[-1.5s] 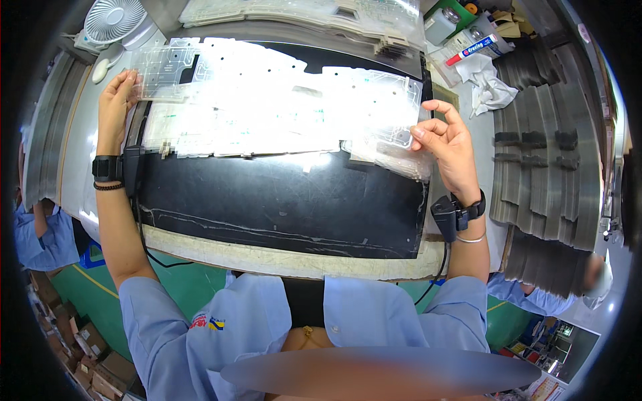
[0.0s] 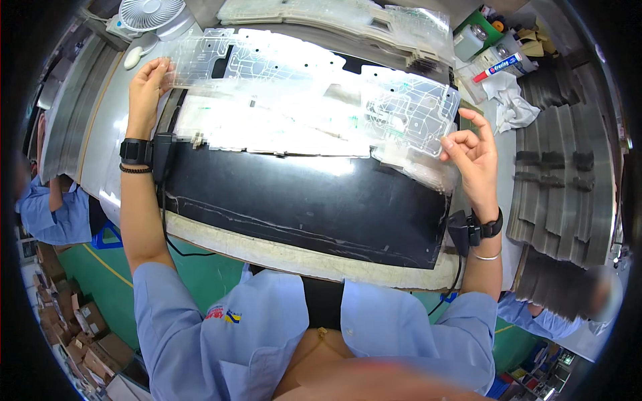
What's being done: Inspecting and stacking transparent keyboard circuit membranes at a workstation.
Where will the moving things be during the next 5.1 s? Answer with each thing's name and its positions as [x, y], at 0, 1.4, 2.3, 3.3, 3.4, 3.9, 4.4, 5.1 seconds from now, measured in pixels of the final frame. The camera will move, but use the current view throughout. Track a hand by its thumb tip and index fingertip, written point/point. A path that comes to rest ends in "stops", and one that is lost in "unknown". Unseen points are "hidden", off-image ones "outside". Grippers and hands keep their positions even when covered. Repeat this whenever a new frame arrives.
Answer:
transparent keyboard circuit membrane: [306, 82] [340, 12] stops
transparent keyboard circuit membrane: hidden [321, 116] [330, 99] [327, 111] [327, 113] [333, 105] [327, 109] [331, 95]
left hand: [164, 63]/[169, 61] [187, 66]/[179, 44] [195, 64]/[198, 63] [202, 74]/[206, 75] [201, 74]/[205, 75] [191, 70]/[196, 71] [185, 69]/[190, 69] [195, 69]/[198, 46]
right hand: [448, 140]/[459, 112] [461, 47]/[460, 40] [465, 119]/[463, 105] [477, 124]/[474, 125] [490, 115]/[486, 113] [459, 118]/[460, 117] [462, 121]/[456, 103] [484, 118]/[485, 103]

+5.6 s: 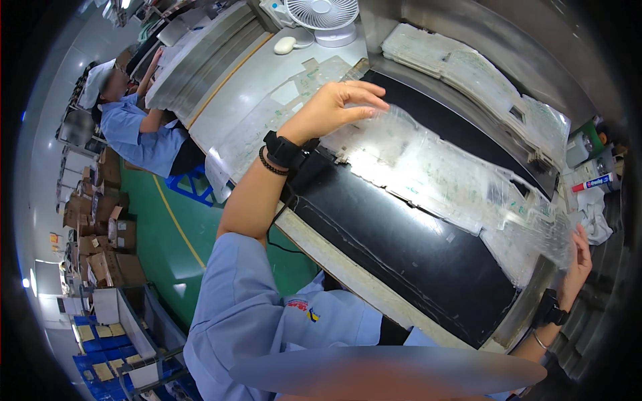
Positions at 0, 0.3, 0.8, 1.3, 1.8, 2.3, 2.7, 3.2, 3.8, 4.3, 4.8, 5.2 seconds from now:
transparent keyboard circuit membrane: [469, 178] [492, 161] [499, 157] [497, 155] [496, 157] [486, 146] [472, 141] [455, 169] [458, 170] [459, 157] [458, 155] [458, 152]
left hand: [374, 108]/[387, 101] [382, 105]/[387, 113] [385, 112]/[390, 119] [386, 113]/[390, 121] [386, 113]/[388, 120] [374, 102]/[379, 109] [353, 82]/[359, 88] [353, 94]/[357, 98] [362, 106]/[362, 112] [363, 93]/[367, 98] [355, 86]/[360, 90] [343, 79]/[348, 81]
right hand: [574, 245]/[575, 232] [587, 246]/[586, 237] [583, 244]/[584, 235] [582, 243]/[582, 235] [582, 242]/[582, 234] [577, 237]/[577, 229] [568, 236]/[568, 223] [559, 236]/[565, 218] [420, 190]/[426, 138] [531, 240]/[553, 217] [540, 233]/[557, 208] [544, 245]/[544, 232]

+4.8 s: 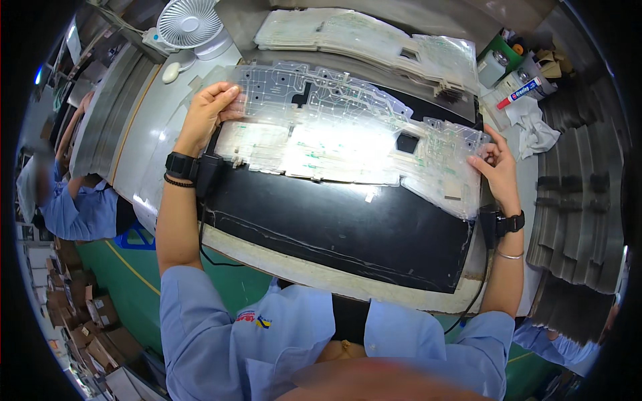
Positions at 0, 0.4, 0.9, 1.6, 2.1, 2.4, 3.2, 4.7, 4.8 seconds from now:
transparent keyboard circuit membrane: [356, 115] [353, 112] [349, 116] [349, 114] [360, 55] [371, 41] stops
transparent keyboard circuit membrane: hidden hidden hidden hidden [350, 147] [350, 147] [360, 145] [360, 134] [361, 134]
left hand: [233, 89]/[240, 91] [222, 86]/[229, 86] [213, 84]/[221, 80] [209, 82]/[217, 77] [211, 71]/[216, 58] [222, 82]/[214, 63] [245, 114]/[243, 96] [247, 99]/[253, 70] [248, 100]/[255, 71]
right hand: [473, 159]/[484, 129] [481, 169]/[476, 156] [479, 172]/[473, 151] [478, 169]/[474, 151] [493, 114]/[489, 106] [479, 67]/[481, 62] [470, 165]/[478, 149] [508, 150]/[505, 140] [508, 153]/[504, 144]

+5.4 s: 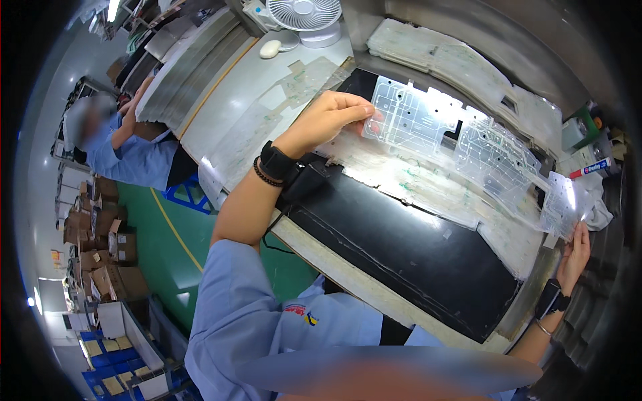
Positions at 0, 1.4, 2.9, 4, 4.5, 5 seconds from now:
transparent keyboard circuit membrane: [483, 152] [477, 145] [435, 144] [433, 135] [473, 72] [472, 74]
left hand: [370, 110]/[378, 119] [368, 110]/[375, 119] [311, 73]/[318, 75] [314, 73]/[320, 75] [324, 71]/[325, 53] [349, 127]/[353, 95]
right hand: [580, 228]/[578, 219] [575, 227]/[573, 218] [542, 232]/[540, 214] [545, 225]/[541, 214] [566, 133]/[565, 129] [534, 222]/[544, 205]

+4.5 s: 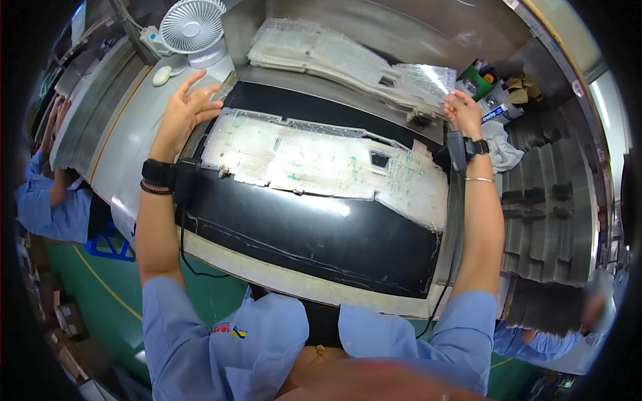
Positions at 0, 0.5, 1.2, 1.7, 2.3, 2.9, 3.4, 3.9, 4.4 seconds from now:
transparent keyboard circuit membrane: [323, 158] [332, 162] [332, 149] [334, 155] [330, 153] [334, 153] [336, 149] [331, 141] [342, 147]
left hand: [206, 90]/[207, 72] [234, 138]/[235, 107] [220, 103]/[224, 99] [219, 103]/[223, 100] [221, 108]/[225, 104] [215, 101]/[219, 97] [214, 99]/[219, 93] [221, 101]/[225, 89] [236, 108]/[240, 81]
right hand: [453, 94]/[452, 91] [434, 178]/[441, 161] [454, 164]/[451, 154] [428, 165]/[441, 146] [411, 225]/[404, 204] [453, 169]/[446, 155] [449, 171]/[452, 154] [459, 171]/[463, 154] [474, 169]/[474, 156]

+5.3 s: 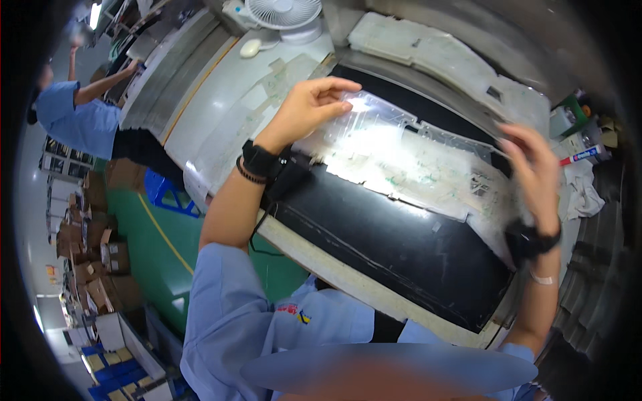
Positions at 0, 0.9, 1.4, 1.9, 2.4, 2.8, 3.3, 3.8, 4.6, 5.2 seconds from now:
transparent keyboard circuit membrane: [436, 160] [437, 144] [426, 145] [425, 147] [425, 147] [425, 147] [426, 149] [425, 150] [441, 157] [441, 160]
left hand: [352, 107]/[359, 90] [373, 121]/[372, 120] [376, 124]/[372, 123] [375, 127]/[371, 125] [375, 127]/[370, 126] [376, 127]/[370, 126] [377, 128]/[371, 127] [376, 129]/[370, 128] [363, 118]/[368, 102] [352, 102]/[363, 99]
right hand: [513, 146]/[510, 131] [392, 103]/[379, 82] [389, 103]/[372, 82] [388, 107]/[370, 86] [386, 108]/[371, 86] [387, 108]/[371, 86] [385, 109]/[371, 91] [386, 110]/[371, 91] [442, 94]/[434, 73] [531, 198]/[541, 184]

